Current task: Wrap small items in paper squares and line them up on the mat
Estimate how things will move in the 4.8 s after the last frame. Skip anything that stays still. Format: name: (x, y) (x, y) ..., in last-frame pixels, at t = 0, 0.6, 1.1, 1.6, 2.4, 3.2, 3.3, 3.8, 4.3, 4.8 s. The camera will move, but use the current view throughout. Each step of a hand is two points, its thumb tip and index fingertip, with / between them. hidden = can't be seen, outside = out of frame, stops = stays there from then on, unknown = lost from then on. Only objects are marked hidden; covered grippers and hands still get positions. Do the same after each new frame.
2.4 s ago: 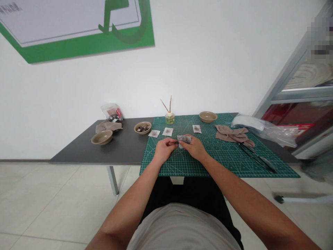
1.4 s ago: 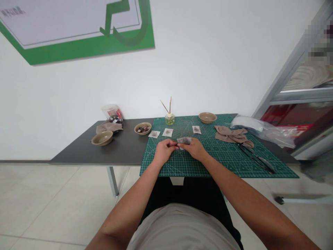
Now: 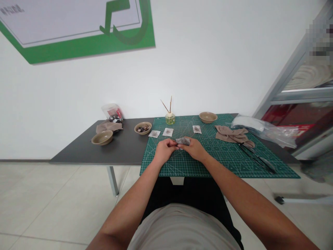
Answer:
left hand: (178, 148)/(176, 147) (176, 143)/(175, 140) (177, 144)/(174, 141) (180, 149)/(182, 144) stops
right hand: (179, 145)/(180, 145) (180, 142)/(184, 134) (177, 147)/(176, 142) (184, 146)/(182, 144) (184, 148)/(183, 149) (184, 147)/(185, 149) stops

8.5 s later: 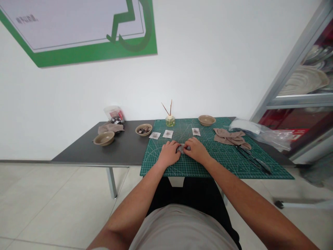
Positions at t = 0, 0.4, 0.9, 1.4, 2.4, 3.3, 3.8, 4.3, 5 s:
right hand: (184, 149)/(185, 151) (184, 149)/(185, 151) (183, 149)/(184, 150) (186, 146)/(185, 144) (187, 143)/(186, 142) (180, 146)/(175, 144) (179, 145)/(177, 144) stops

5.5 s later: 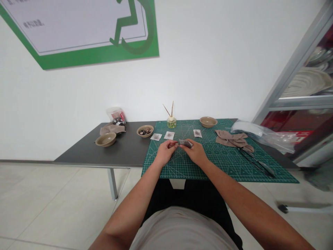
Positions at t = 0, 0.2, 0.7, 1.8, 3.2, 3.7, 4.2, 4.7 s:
right hand: (181, 145)/(182, 146) (181, 145)/(182, 146) (180, 147)/(180, 147) (181, 146)/(182, 146) (182, 151)/(175, 144) (183, 151)/(175, 143) (183, 150)/(175, 142) (184, 146)/(179, 139)

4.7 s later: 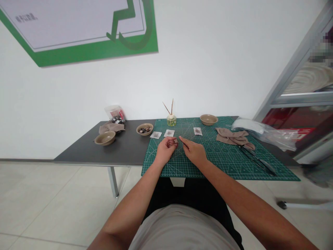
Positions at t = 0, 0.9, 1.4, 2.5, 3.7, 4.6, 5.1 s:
left hand: (178, 144)/(177, 140) (177, 145)/(176, 147) (177, 144)/(174, 144) (177, 144)/(174, 146) (183, 150)/(184, 149) (182, 150)/(183, 149) (182, 150)/(183, 146)
right hand: (184, 145)/(179, 137) (182, 149)/(174, 142) (183, 148)/(175, 139) (183, 148)/(175, 141) (187, 148)/(186, 149) stops

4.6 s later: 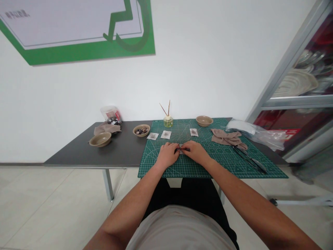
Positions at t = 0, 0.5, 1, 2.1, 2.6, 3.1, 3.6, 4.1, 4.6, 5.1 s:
small translucent paper packet with dark contents: (181, 149) (180, 148) (183, 149) (186, 131) stops
small white paper packet with dark contents: (166, 135) (166, 135) (166, 135) (166, 135) (166, 135) (178, 137) (178, 139) (180, 137) (175, 139) (175, 136)
left hand: (179, 150)/(180, 150) (179, 151)/(180, 147) (179, 150)/(182, 146) (170, 146)/(170, 143) (172, 147)/(173, 144) (175, 143)/(173, 141) (175, 143)/(172, 142) (176, 142)/(175, 141) stops
right hand: (183, 150)/(181, 150) (183, 150)/(181, 150) (181, 152)/(179, 147) (175, 137)/(174, 130) (167, 138)/(167, 134) (176, 138)/(180, 134) (179, 138)/(181, 138) (180, 140)/(176, 136) (178, 142)/(174, 138) (179, 143)/(173, 136)

